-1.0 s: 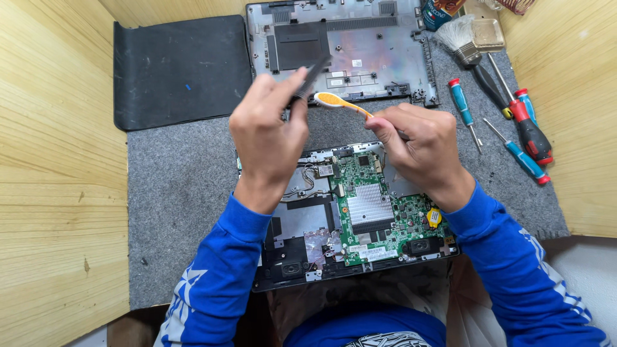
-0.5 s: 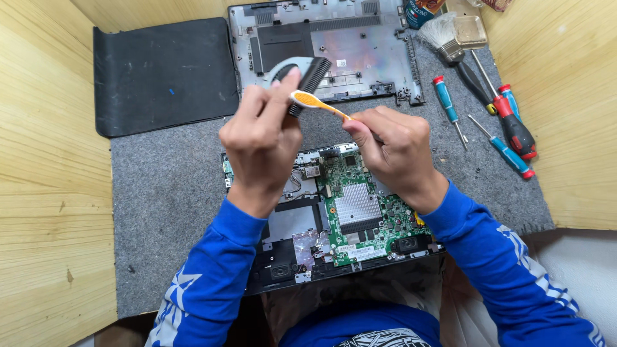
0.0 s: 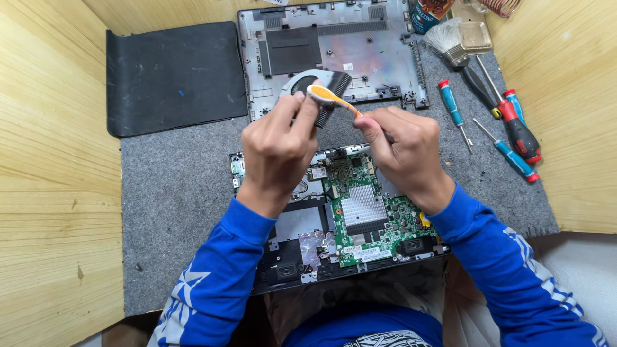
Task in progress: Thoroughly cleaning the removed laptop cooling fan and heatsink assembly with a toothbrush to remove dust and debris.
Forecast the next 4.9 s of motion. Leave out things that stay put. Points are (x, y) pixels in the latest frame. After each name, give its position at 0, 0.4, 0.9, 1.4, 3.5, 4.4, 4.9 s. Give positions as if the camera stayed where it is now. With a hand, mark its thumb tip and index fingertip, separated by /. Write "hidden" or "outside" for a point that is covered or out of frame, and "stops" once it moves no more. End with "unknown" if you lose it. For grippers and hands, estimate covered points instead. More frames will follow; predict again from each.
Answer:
laptop cooling fan with heatsink: (314, 93) (302, 90) (314, 95) (353, 108) (363, 142) (364, 135) (373, 141)
orange and white toothbrush: (356, 112) (362, 105) (376, 101) (413, 101) (472, 136) stops
left hand: (302, 104)/(318, 95) (289, 96)/(307, 84) (300, 99)/(312, 82) (317, 130)/(355, 109) (361, 160)/(371, 128) (360, 154)/(366, 126) (367, 164)/(377, 131)
right hand: (360, 115)/(358, 126) (364, 112)/(358, 125) (379, 111)/(370, 119) (417, 111)/(415, 114) (314, 326)/(316, 323) (301, 308)/(303, 308) (478, 211)/(452, 192)

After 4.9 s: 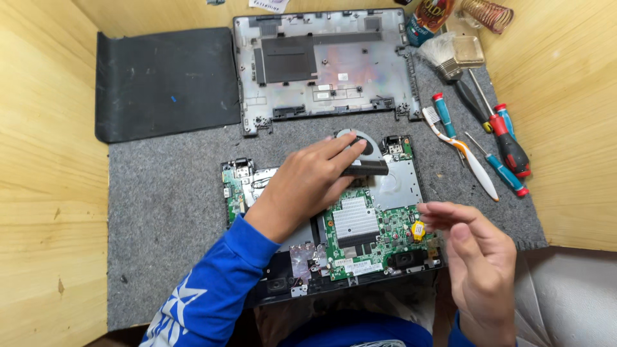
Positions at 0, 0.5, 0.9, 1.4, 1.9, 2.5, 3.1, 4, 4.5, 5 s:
laptop cooling fan with heatsink: (360, 153) (368, 157) (401, 124) (464, 126) (504, 240) (500, 230) stops
small teal screwdriver with red cap: (447, 123) (447, 123) (447, 123) (447, 123) (447, 123) (447, 123) (447, 123) (508, 73) (545, 89) outside
small teal screwdriver with red cap: (497, 166) (497, 166) (497, 166) (497, 166) (497, 166) (497, 166) (499, 154) (542, 150) (542, 150) (568, 100)
left hand: (353, 176)/(363, 144) (360, 179)/(373, 148) (382, 147)/(402, 115) (394, 159)/(423, 118) (343, 162)/(345, 151) (332, 158)/(334, 149) (327, 154)/(327, 148) (323, 158)/(324, 148) (481, 163)/(486, 109) (513, 122)/(491, 126)
right hand: (460, 227)/(436, 207) (452, 205)/(448, 196) (441, 176)/(452, 150) (476, 137)/(489, 105) (512, 246)/(535, 242) (512, 170)/(514, 162) (495, 160)/(494, 150) (498, 83)/(515, 63) (561, 61)/(563, 70) outside

